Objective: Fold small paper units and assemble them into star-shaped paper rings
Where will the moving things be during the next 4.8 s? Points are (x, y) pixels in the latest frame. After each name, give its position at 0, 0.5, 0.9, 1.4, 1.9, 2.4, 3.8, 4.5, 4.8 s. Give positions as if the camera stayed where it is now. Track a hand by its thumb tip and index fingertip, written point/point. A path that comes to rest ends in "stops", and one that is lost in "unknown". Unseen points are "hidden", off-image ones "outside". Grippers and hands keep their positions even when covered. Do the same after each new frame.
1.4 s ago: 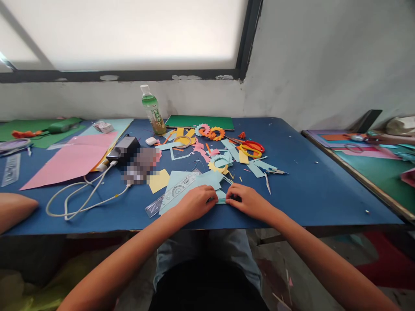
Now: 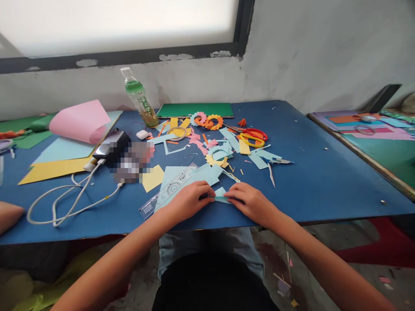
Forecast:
left hand: (213, 199)/(214, 200) (208, 199)/(211, 200) (212, 203)/(214, 205) (211, 195)/(214, 200) (211, 195)/(216, 196) (211, 194)/(213, 197) (210, 191)/(213, 192) (210, 204)/(217, 200) (202, 201)/(213, 201)
right hand: (229, 197)/(222, 197) (230, 197)/(225, 201) (228, 202)/(226, 203) (223, 196)/(225, 199) (223, 194)/(225, 198) (223, 193)/(225, 196) (221, 191)/(224, 194) (227, 194)/(217, 194) (236, 194)/(225, 199)

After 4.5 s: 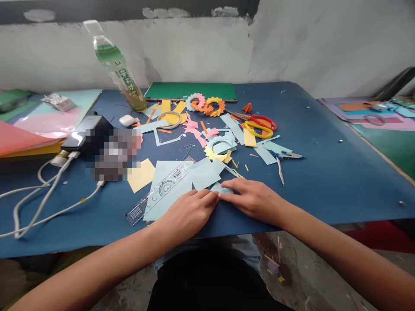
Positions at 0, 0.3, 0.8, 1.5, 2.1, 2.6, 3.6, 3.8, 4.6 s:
small light blue folding paper: (219, 191) (219, 191) (220, 192) (219, 191) (219, 209) (219, 209) (216, 201) stops
left hand: (210, 207)/(218, 202) (200, 205)/(213, 203) (217, 200)/(213, 181) (215, 197)/(213, 189) (206, 211)/(209, 214) (205, 209)/(210, 203) (200, 205)/(205, 200) (197, 208)/(204, 201) (202, 207)/(201, 205)
right hand: (230, 196)/(218, 195) (240, 196)/(226, 201) (233, 202)/(232, 200) (228, 195)/(228, 190) (232, 209)/(228, 209) (231, 205)/(225, 201) (229, 200)/(222, 198) (232, 203)/(221, 197) (232, 200)/(226, 194)

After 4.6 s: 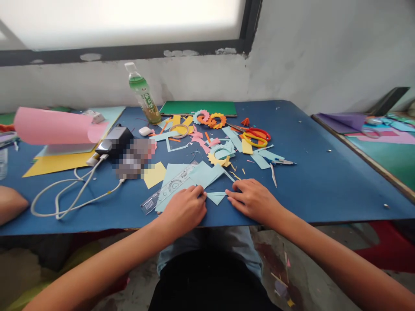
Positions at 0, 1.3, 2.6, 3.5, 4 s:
small light blue folding paper: (217, 197) (218, 196) (220, 203) (208, 162) (206, 165)
left hand: (204, 201)/(204, 201) (223, 198)/(217, 192) (219, 204)/(219, 206) (209, 165)/(204, 166) (210, 170)/(205, 176)
right hand: (230, 196)/(225, 192) (223, 204)/(219, 200) (222, 206)/(219, 196) (208, 163)/(209, 165) (209, 166)/(209, 169)

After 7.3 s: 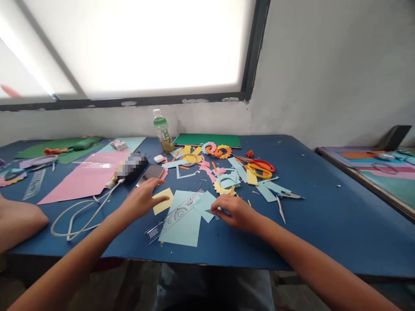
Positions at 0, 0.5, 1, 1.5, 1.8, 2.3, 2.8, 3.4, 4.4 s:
small light blue folding paper: (213, 212) (215, 220) (214, 196) stops
small yellow paper square: (163, 200) (162, 200) (207, 225) (209, 232) (208, 234) (209, 234) (209, 234) (211, 234) (204, 231)
left hand: (167, 195)/(165, 185) (166, 200)/(162, 194) (207, 227)/(205, 219) (198, 233)/(206, 234) (196, 231)/(202, 236) (196, 233)/(202, 236) (198, 235)/(201, 240) (186, 237)/(201, 232) (205, 227)/(198, 229)
right hand: (214, 211)/(212, 214) (214, 216)/(210, 213) (210, 220)/(204, 206) (222, 231)/(215, 231) (223, 239)/(214, 236) (223, 240)/(215, 238) (222, 240)/(215, 239) (234, 241)/(222, 237) (213, 218)/(212, 214)

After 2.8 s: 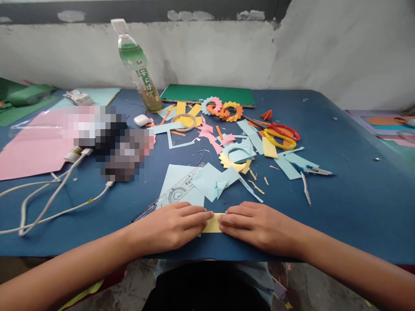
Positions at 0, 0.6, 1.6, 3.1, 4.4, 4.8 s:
small yellow paper square: (214, 223) (217, 222) (209, 224) (217, 222) (221, 228) (225, 231)
left hand: (201, 229)/(204, 230) (184, 230)/(204, 220) (210, 220)/(200, 221) (211, 211)/(203, 201) (213, 214)/(211, 214) (216, 224)/(221, 223)
right hand: (233, 233)/(221, 229) (247, 230)/(230, 225) (220, 207)/(218, 199) (225, 203)/(225, 206) (230, 221)/(223, 215) (241, 228)/(223, 217)

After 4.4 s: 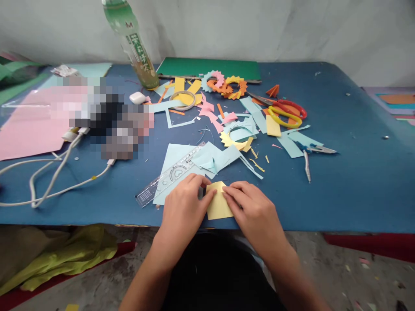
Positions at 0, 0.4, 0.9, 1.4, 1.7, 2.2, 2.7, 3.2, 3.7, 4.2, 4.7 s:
left hand: (211, 189)/(210, 190) (215, 197)/(219, 197) (214, 205)/(221, 200) (214, 204)/(219, 206) (216, 203)/(219, 201) (219, 227)/(220, 199) (221, 221)/(221, 200) (221, 227)/(221, 199) (217, 209)/(218, 209) (218, 202)/(214, 208) (217, 205)/(216, 209)
right hand: (228, 194)/(221, 190) (238, 200)/(222, 191) (237, 201)/(221, 193) (235, 200)/(221, 192) (232, 201)/(221, 194) (243, 215)/(230, 202) (232, 226)/(225, 202) (230, 220)/(222, 204) (229, 206)/(231, 208) (224, 197)/(228, 203) (223, 196)/(229, 202)

